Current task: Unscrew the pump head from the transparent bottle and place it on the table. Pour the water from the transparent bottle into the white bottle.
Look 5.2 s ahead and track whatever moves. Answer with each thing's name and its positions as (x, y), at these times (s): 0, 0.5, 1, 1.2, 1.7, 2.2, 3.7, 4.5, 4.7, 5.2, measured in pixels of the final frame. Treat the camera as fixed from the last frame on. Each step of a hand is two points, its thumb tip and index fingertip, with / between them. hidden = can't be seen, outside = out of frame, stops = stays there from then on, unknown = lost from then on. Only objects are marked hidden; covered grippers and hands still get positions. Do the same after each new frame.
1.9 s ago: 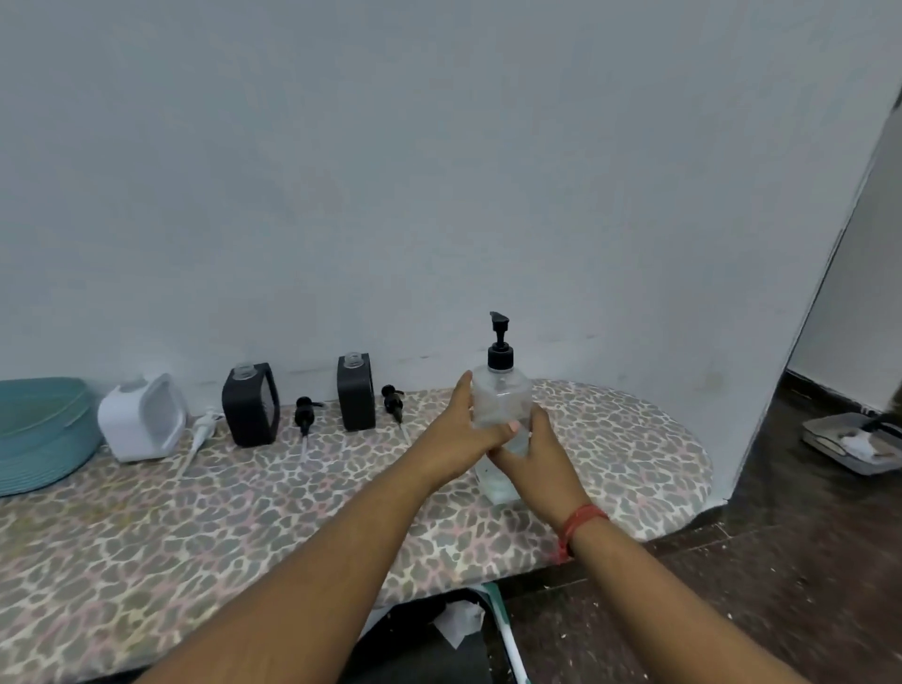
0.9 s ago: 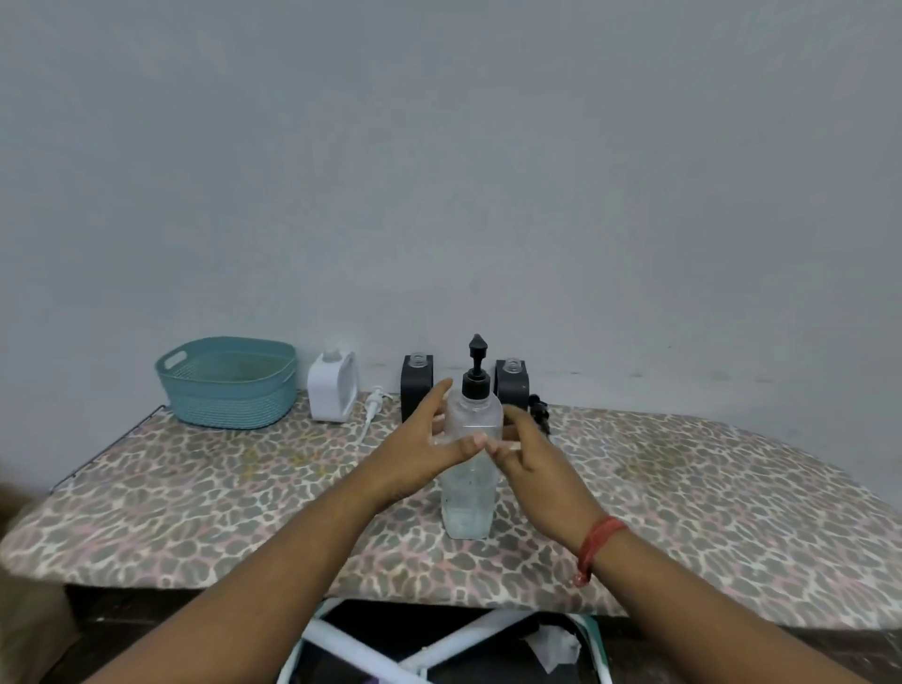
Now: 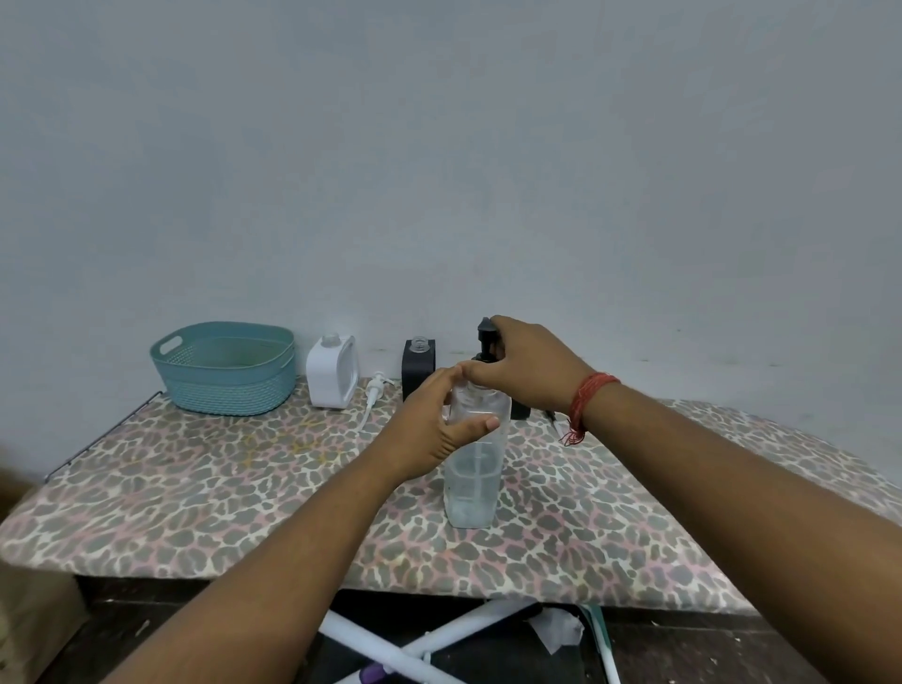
black pump head with long tube: (488, 347) (483, 350) (484, 352) (484, 356) (485, 351) (484, 349) (804, 167) (682, 405) (672, 427) (678, 448)
left hand: (499, 415)/(486, 369) (499, 414)/(486, 368) (500, 415)/(483, 367) (500, 415)/(477, 364) (499, 416)/(483, 369) (499, 414)/(483, 370) (538, 350)/(496, 277) (681, 509)/(659, 443) (678, 511)/(656, 449) (673, 509)/(649, 442)
right hand: (459, 361)/(478, 343) (468, 372)/(467, 345) (471, 370)/(493, 328) (483, 372)/(492, 328) (471, 370)/(492, 321) (468, 365)/(493, 329) (737, 156)/(718, 169) (660, 411)/(682, 430) (650, 433)/(675, 449) (651, 415)/(679, 413)

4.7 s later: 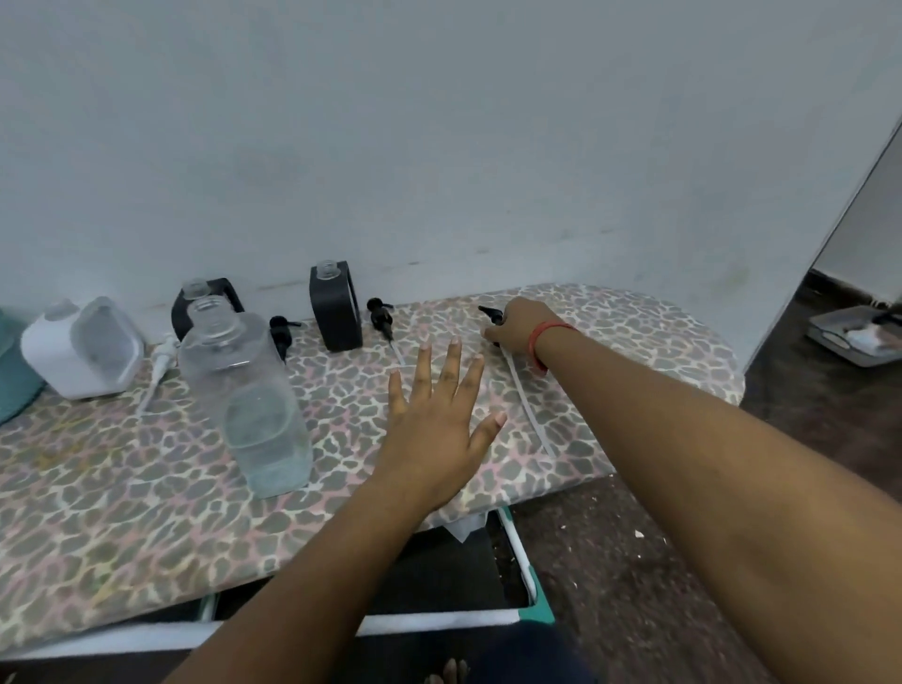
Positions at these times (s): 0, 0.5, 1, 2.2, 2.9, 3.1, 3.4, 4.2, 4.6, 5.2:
transparent plastic bottle: (248, 402) (248, 402) hidden (348, 374) (460, 356) stops
white square bottle: (85, 348) (85, 348) (85, 348) (85, 348) (85, 348) (85, 348) (85, 348) (85, 348) (79, 345) (39, 354)
left hand: (499, 409)/(477, 350) (485, 413)/(460, 346) (333, 397)/(288, 283) (332, 376)/(318, 335) (456, 366)/(430, 320) (445, 377)/(405, 331) (373, 388)/(334, 338) (6, 380)/outside (7, 332)/outside outside
right hand: (487, 330)/(510, 341) (475, 312)/(508, 303) (324, 284)/(380, 263) (329, 402)/(341, 333) (448, 385)/(471, 315) (462, 382)/(512, 313) (483, 359)/(540, 287) (71, 380)/(154, 303) (64, 383)/(87, 334) outside

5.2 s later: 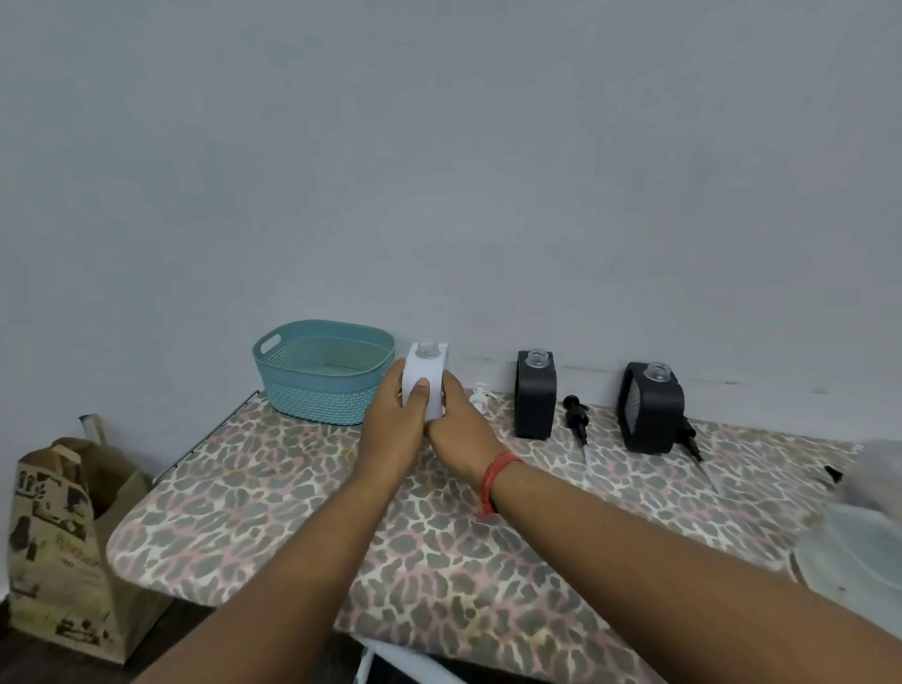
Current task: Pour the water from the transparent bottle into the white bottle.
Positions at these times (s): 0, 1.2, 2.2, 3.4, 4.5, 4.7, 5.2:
transparent plastic bottle: (863, 533) (863, 533) (889, 519) (729, 482) (726, 473) (729, 468) (723, 458)
white square bottle: (424, 381) (649, 526) stops
left hand: (422, 380)/(420, 353) (649, 539)/(598, 469) outside/(845, 503) (701, 524)/(593, 416) (688, 521)/(592, 422) stops
right hand: (421, 405)/(416, 369) (710, 602)/(734, 505) (855, 546)/outside (750, 541)/(764, 452) (753, 525)/(745, 434) (758, 519)/(747, 428) (768, 506)/(741, 418)

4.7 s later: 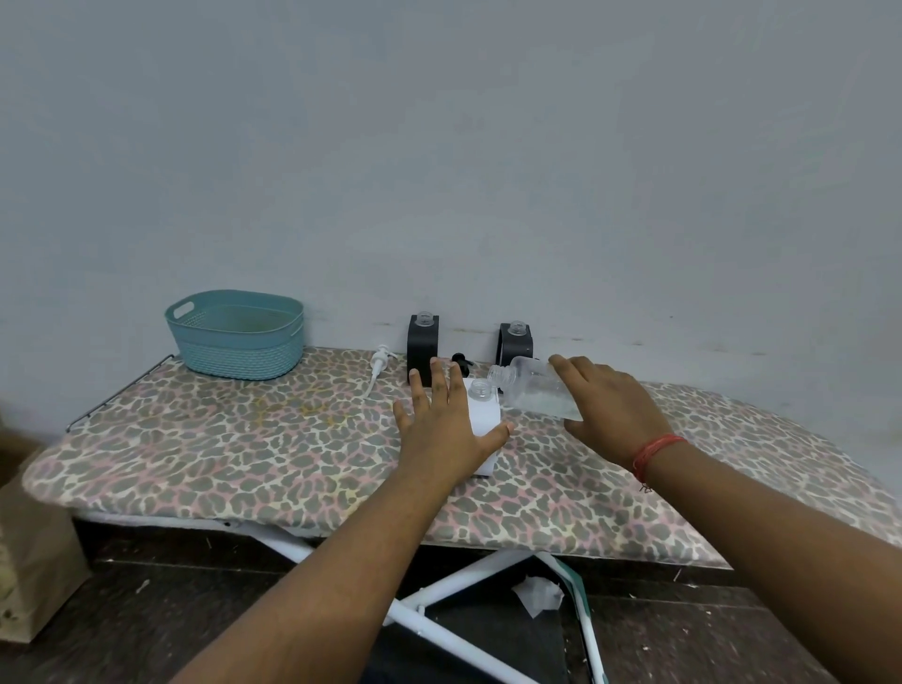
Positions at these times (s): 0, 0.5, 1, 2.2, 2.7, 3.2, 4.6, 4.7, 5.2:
right hand: (560, 419)/(553, 356) (566, 409)/(549, 349) (569, 405)/(548, 344) (570, 402)/(547, 343) (571, 401)/(547, 343) stops

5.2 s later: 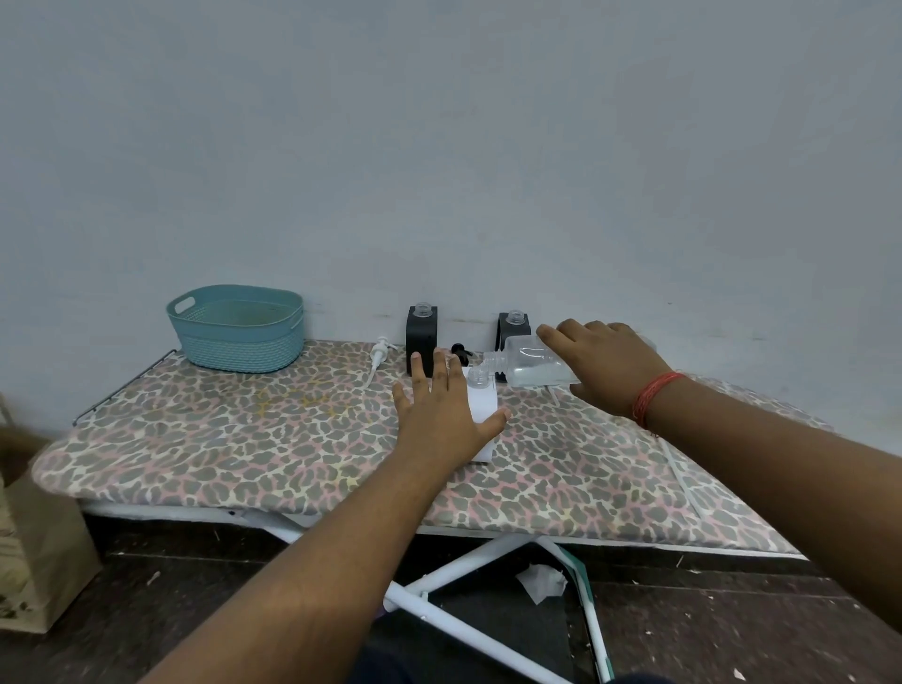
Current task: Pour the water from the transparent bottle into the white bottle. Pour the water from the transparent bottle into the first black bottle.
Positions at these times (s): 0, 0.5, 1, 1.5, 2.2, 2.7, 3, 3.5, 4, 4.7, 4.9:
transparent plastic bottle: (541, 362) (543, 377) (586, 364) (628, 387) (642, 401) stops
white square bottle: (481, 412) (481, 412) (481, 412) (481, 412) (481, 412) (481, 412) (481, 412) (476, 408) (397, 383) (256, 393) (253, 397)
left hand: (504, 407)/(451, 350) (507, 406)/(450, 347) (584, 391)/(542, 314) (650, 405)/(619, 376) (645, 415)/(607, 377) (616, 404)/(572, 349) (518, 394)/(477, 345) (464, 394)/(469, 380) (389, 380)/(397, 358) (239, 384)/(257, 370) (227, 370)/(223, 348)
right hand: (571, 381)/(543, 328) (561, 406)/(550, 343) (574, 391)/(605, 348) (619, 399)/(653, 375) (616, 424)/(681, 393) (606, 428)/(657, 392) (517, 434)/(545, 396) (471, 419)/(478, 386) (386, 396)/(399, 359) (236, 421)/(263, 371) (240, 417)/(276, 369)

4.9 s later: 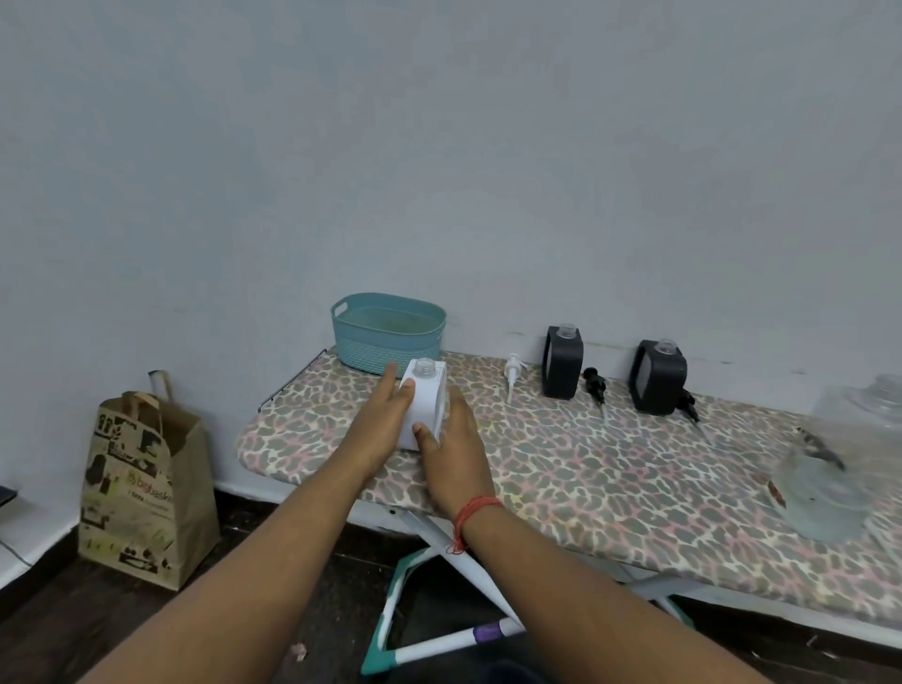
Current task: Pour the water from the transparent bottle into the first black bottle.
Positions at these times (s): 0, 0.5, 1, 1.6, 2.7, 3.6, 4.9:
transparent plastic bottle: (841, 463) (841, 463) (841, 463) (841, 463) (841, 463) (846, 452) (757, 431)
black square bottle: (562, 362) (562, 362) (563, 356) (578, 362) (662, 454) stops
left hand: (411, 376)/(399, 354) (546, 363)/(521, 323) (577, 349)/(548, 337) (595, 355)/(584, 339) (709, 439)/(647, 392) (878, 470)/(799, 417) (692, 438)/(623, 378)
right hand: (418, 421)/(447, 379) (550, 407)/(579, 382) (578, 371)/(591, 349) (584, 375)/(581, 347) (725, 483)/(744, 439) (815, 459)/(863, 435) (759, 463)/(783, 409)

